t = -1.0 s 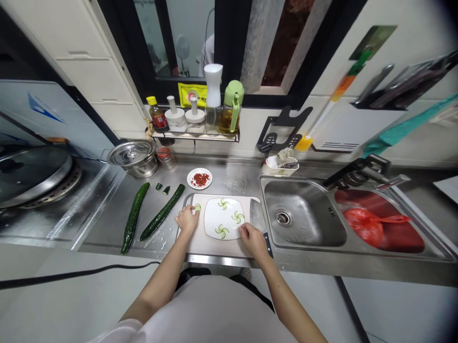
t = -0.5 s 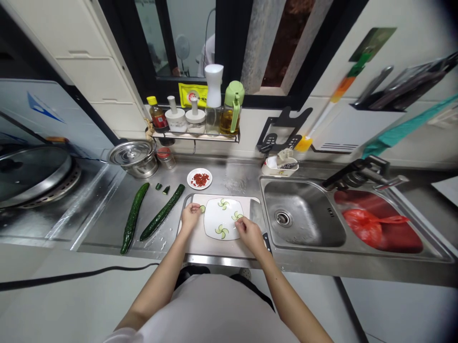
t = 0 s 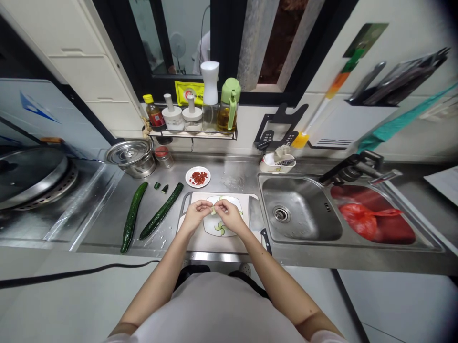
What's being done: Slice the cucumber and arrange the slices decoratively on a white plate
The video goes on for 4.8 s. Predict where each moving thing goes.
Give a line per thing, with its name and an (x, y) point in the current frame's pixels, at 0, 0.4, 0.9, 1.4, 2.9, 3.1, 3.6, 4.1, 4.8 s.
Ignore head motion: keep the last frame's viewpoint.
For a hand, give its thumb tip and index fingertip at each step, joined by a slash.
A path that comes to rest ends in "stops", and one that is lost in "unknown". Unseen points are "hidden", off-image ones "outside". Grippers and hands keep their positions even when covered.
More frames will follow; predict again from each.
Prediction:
thin cucumber slice: (213, 208) (215, 211) (214, 214) (212, 219) (212, 215) (210, 213) stops
left hand: (213, 209)/(211, 206) (215, 210)/(212, 205) (212, 214)/(211, 212) (211, 210)/(213, 221) (213, 212)/(210, 214) (209, 210)/(208, 211) (206, 210)/(206, 210) (206, 210)/(205, 208) (201, 211)/(203, 207)
right hand: (215, 207)/(215, 208) (215, 208)/(216, 210) (217, 210)/(218, 212) (215, 215)/(215, 218) (212, 213)/(214, 216) (211, 212)/(212, 215) (212, 211)/(212, 211) (212, 213)/(210, 211) (212, 214)/(208, 210)

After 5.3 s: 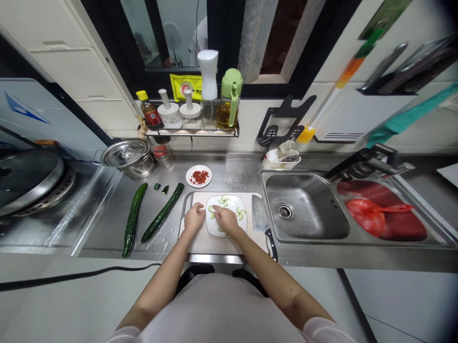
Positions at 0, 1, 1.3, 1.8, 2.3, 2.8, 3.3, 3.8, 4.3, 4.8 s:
thin cucumber slice: hidden (198, 204) (206, 204) (218, 209) (219, 209) (218, 210) (218, 208) (218, 211) (215, 210) (211, 209)
left hand: (202, 211)/(203, 207) (197, 205)/(197, 203) (209, 205)/(206, 202) (219, 210)/(216, 207) (216, 210)/(217, 209) (216, 204)/(219, 215) (219, 208)/(215, 212) (218, 209)/(215, 211) (214, 208)/(211, 203) (209, 209)/(207, 207)
right hand: (216, 212)/(213, 206) (246, 216)/(242, 214) (231, 211)/(228, 209) (220, 207)/(220, 210) (219, 205)/(221, 210) (220, 207)/(221, 211) (219, 209)/(221, 213) (218, 210)/(219, 214) (215, 209)/(218, 211) (214, 208)/(213, 208)

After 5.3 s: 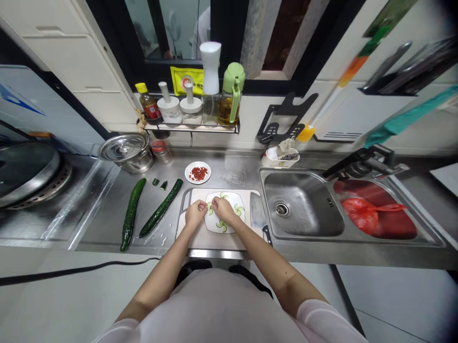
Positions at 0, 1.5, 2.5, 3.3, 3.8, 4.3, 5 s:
left hand: (206, 208)/(206, 206) (203, 208)/(204, 205) (209, 206)/(206, 207) (209, 206)/(207, 206) (208, 204)/(206, 204) (198, 185)/(197, 184) (202, 176)/(203, 173)
right hand: (213, 205)/(212, 205) (215, 203)/(214, 203) (218, 205)/(219, 206) (247, 208)/(247, 213) (247, 212)/(246, 216) stops

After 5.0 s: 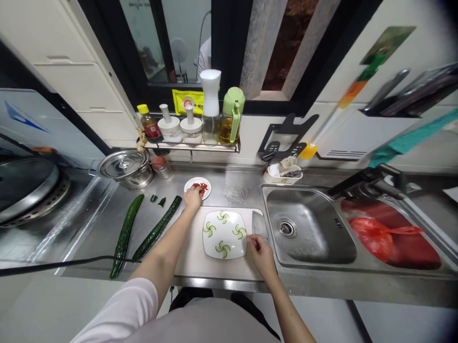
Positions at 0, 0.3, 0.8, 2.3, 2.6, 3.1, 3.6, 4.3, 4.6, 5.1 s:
small red chili piece: hidden hidden (196, 192) (223, 208) (226, 212) (223, 216) stops
left hand: (201, 193)/(202, 189) (199, 193)/(199, 193) (198, 193)/(198, 192) (222, 208)/(220, 207) (217, 210)/(215, 208) (219, 215)/(220, 214) stops
right hand: (248, 238)/(248, 241) (250, 239)/(250, 241) (249, 238)/(248, 241) (224, 208)/(223, 210) (228, 212)/(227, 213) (227, 215)/(226, 218) (227, 215)/(225, 218) (227, 215)/(225, 216) (226, 215)/(226, 216) (230, 212)/(228, 213)

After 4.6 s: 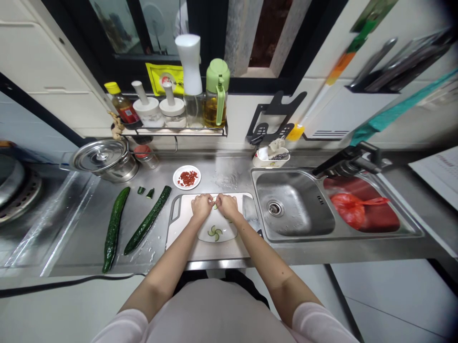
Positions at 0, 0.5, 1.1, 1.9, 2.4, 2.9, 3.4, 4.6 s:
small red chili piece: hidden hidden hidden hidden hidden (183, 179) (187, 182) (229, 215)
left hand: (213, 201)/(212, 200) (211, 200)/(210, 199) (185, 198)/(185, 197) (183, 181)/(185, 177) (184, 180)/(184, 179) (184, 179)/(183, 179) (190, 178)/(189, 180) (225, 215)/(226, 214)
right hand: (218, 201)/(217, 202) (221, 198)/(220, 199) (244, 210)/(244, 212) (238, 217)/(239, 220) (238, 217)/(238, 220) (237, 217)/(237, 220) (233, 211)/(234, 213) (235, 215)/(233, 217)

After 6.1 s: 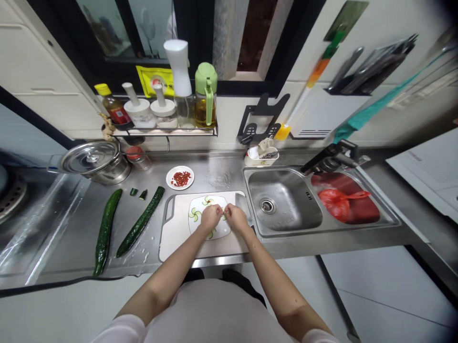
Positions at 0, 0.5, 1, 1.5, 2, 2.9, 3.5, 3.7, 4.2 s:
small red chili piece: hidden hidden hidden hidden hidden (182, 179) (196, 190) (201, 199) (206, 217)
left hand: (220, 212)/(222, 213) (219, 210)/(221, 210) (212, 213)/(212, 212) (183, 196)/(184, 196) (181, 185)/(181, 185) (186, 180)/(185, 179) (197, 189)/(196, 190) (200, 201)/(200, 200) (204, 220)/(206, 219)
right hand: (226, 212)/(226, 212) (227, 211)/(226, 211) (233, 205)/(233, 208) (230, 210)/(232, 213) (227, 215)/(228, 219) (223, 217)/(223, 220) (218, 204)/(217, 205) (212, 202)/(209, 201) (209, 217)/(208, 218)

